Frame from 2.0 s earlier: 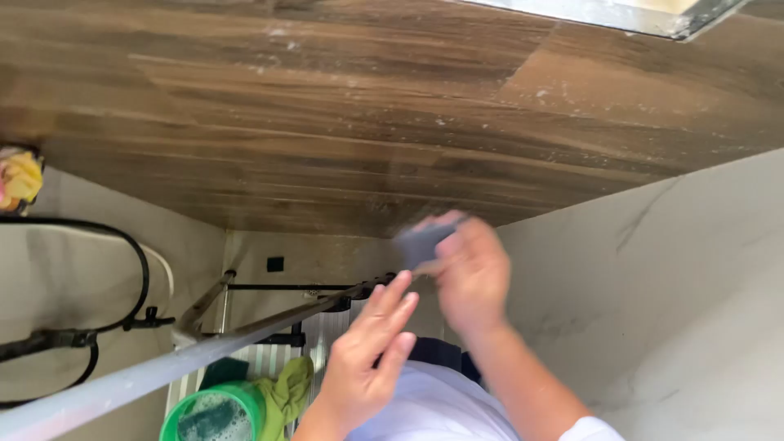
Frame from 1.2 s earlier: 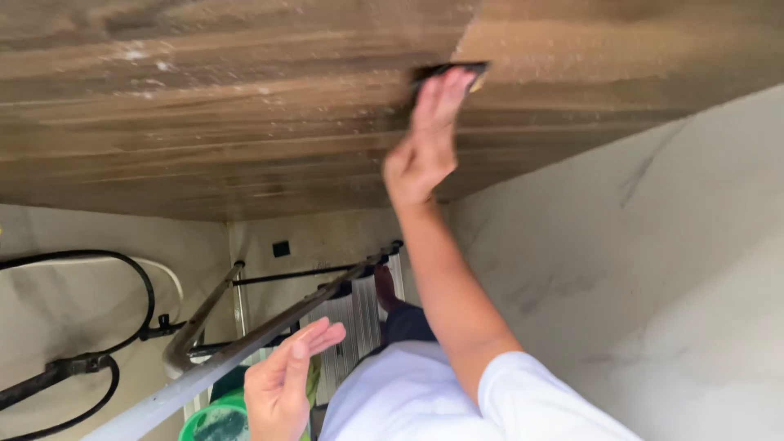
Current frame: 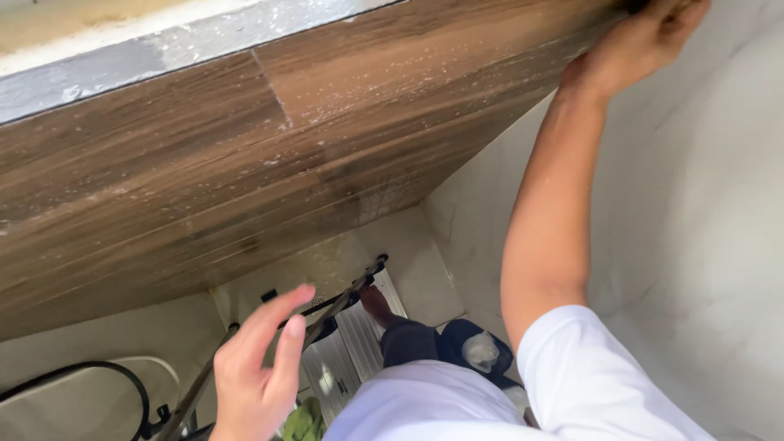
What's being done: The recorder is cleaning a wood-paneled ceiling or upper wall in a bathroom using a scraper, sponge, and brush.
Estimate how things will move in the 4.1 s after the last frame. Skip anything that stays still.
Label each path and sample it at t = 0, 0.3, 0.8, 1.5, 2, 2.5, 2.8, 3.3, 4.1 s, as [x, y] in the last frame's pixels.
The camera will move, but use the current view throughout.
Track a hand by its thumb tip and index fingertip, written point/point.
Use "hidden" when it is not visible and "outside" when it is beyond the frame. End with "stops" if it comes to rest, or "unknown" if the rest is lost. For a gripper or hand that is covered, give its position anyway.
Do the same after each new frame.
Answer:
small dark scouring sponge with yellow backing: [639, 5] [621, 13] [591, 27] [550, 46] [587, 49] [533, 56] [440, 85] [360, 101] [391, 206]
left hand: [292, 314]/[298, 290] [376, 190]/[382, 125] [377, 147]/[406, 98] [367, 147]/[403, 100] [361, 146]/[392, 100] [364, 168]/[378, 112] [351, 257]/[336, 207] [325, 322]/[307, 289] [388, 145]/[392, 86]
right hand: outside outside outside/[693, 8] [538, 82]/[566, 44] [580, 64]/[628, 21] [524, 89]/[545, 51] [481, 108]/[507, 73] [381, 154]/[389, 109] [405, 221]/[400, 206]

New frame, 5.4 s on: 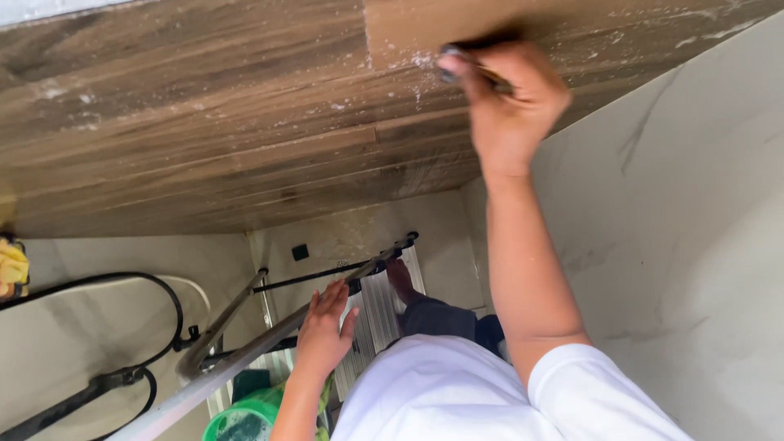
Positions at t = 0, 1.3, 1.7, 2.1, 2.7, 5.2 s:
small dark scouring sponge with yellow backing: [472, 67] [514, 38] [453, 11] [494, 17] outside outside
left hand: [354, 311]/[344, 287] [342, 315]/[337, 301] [341, 319]/[336, 307] [339, 318]/[334, 305] [321, 340]/[314, 329] unknown
right hand: [456, 59]/[476, 66] [468, 14]/[494, 24] outside outside/[502, 3] outside [749, 7]/outside

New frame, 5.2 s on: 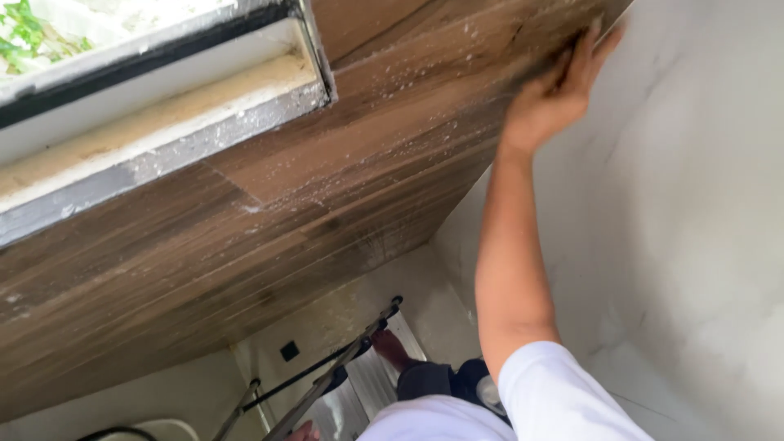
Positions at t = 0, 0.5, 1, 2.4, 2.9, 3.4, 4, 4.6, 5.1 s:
small dark scouring sponge with yellow backing: [571, 51] [404, 82] [421, 70] hidden [462, 132] [502, 107] [560, 70] [540, 40] [517, 8]
right hand: [554, 61]/[587, 28] [401, 107]/[411, 70] [359, 113]/[345, 90] [363, 138]/[362, 103] [445, 136]/[473, 110] [454, 126]/[474, 101] [546, 83]/[585, 45] [368, 31]/outside [552, 51]/outside

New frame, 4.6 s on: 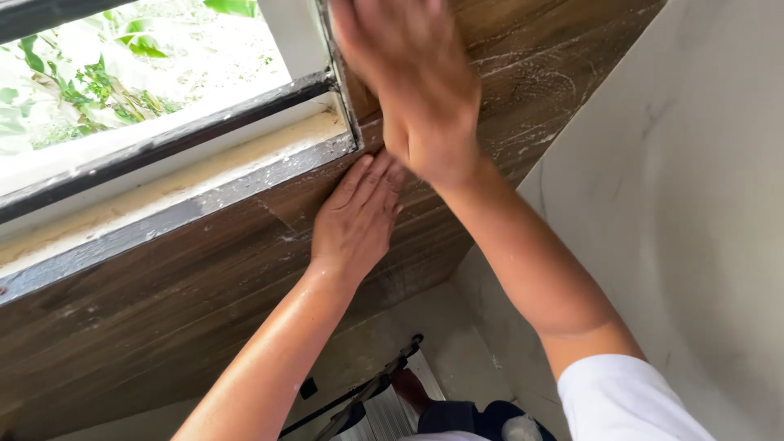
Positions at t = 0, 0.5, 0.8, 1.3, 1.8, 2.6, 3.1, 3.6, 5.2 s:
small dark scouring sponge with yellow backing: [527, 74] [504, 52] [540, 65] [582, 82] [563, 122] [541, 169] [515, 170] [487, 197] [486, 175]
left hand: [395, 207]/[400, 162] [442, 116]/[456, 17] [449, 89]/[488, 13] [434, 92]/[487, 41] [430, 67]/[481, 32] [433, 90]/[456, 15] [409, 107]/[430, 37] [416, 114]/[443, 51] unknown
right hand: [381, 81]/[350, 53] [537, 84]/[557, 28] [569, 41]/[597, 2] [584, 82]/[621, 62] [557, 85]/[581, 55] [539, 163]/[559, 150] [518, 177]/[534, 155] [495, 207]/[517, 180] [499, 193]/[514, 155]

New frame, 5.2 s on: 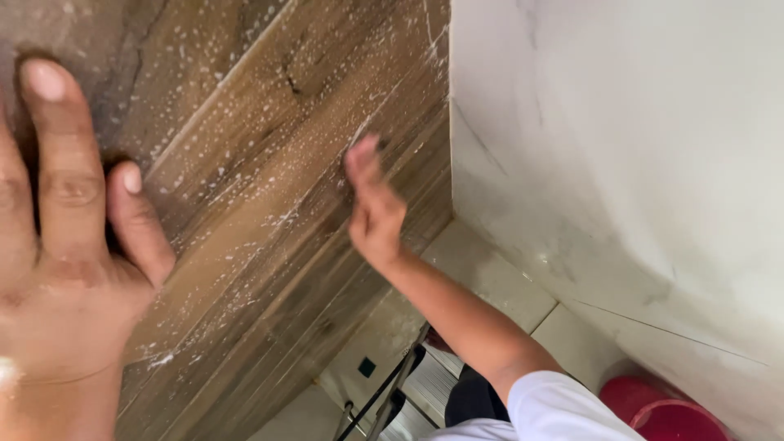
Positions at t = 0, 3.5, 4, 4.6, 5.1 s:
small dark scouring sponge with yellow backing: [368, 149] [350, 201] [433, 74] [445, 170] [669, 203]
right hand: [400, 159]/[382, 115] [371, 205]/[353, 209] [399, 139]/[407, 96] [449, 165]/[452, 149] [694, 213]/[698, 196]

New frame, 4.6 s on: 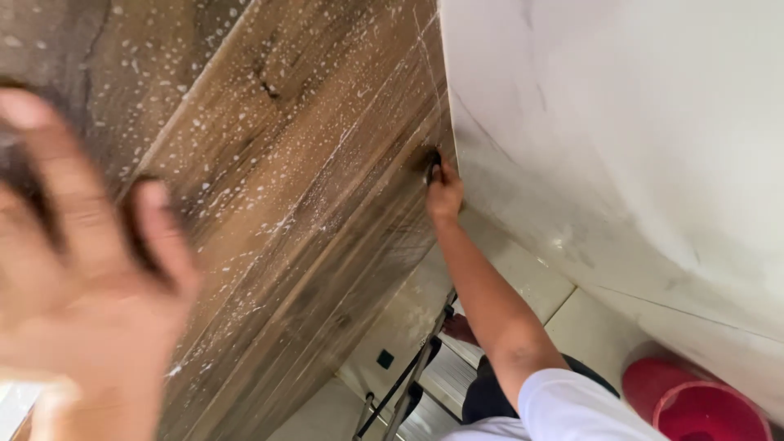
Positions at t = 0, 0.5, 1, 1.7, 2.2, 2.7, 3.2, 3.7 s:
small dark scouring sponge with yellow backing: [434, 168] [659, 191] [636, 178] [523, 105] [410, 110] [326, 224] [341, 158] [243, 432]
left hand: [148, 208]/[81, 124] [424, 175]/[453, 124] [393, 209]/[405, 164] [356, 333]/[335, 306] [258, 425]/[186, 430] [218, 375]/outside [214, 374]/outside outside/[237, 416]
right hand: [437, 163]/[440, 147] [684, 201]/[688, 183] [659, 186]/[659, 171] [544, 110]/[538, 84] [416, 144]/[411, 102] [361, 246]/[336, 213] [364, 207]/[335, 153] [282, 438]/outside

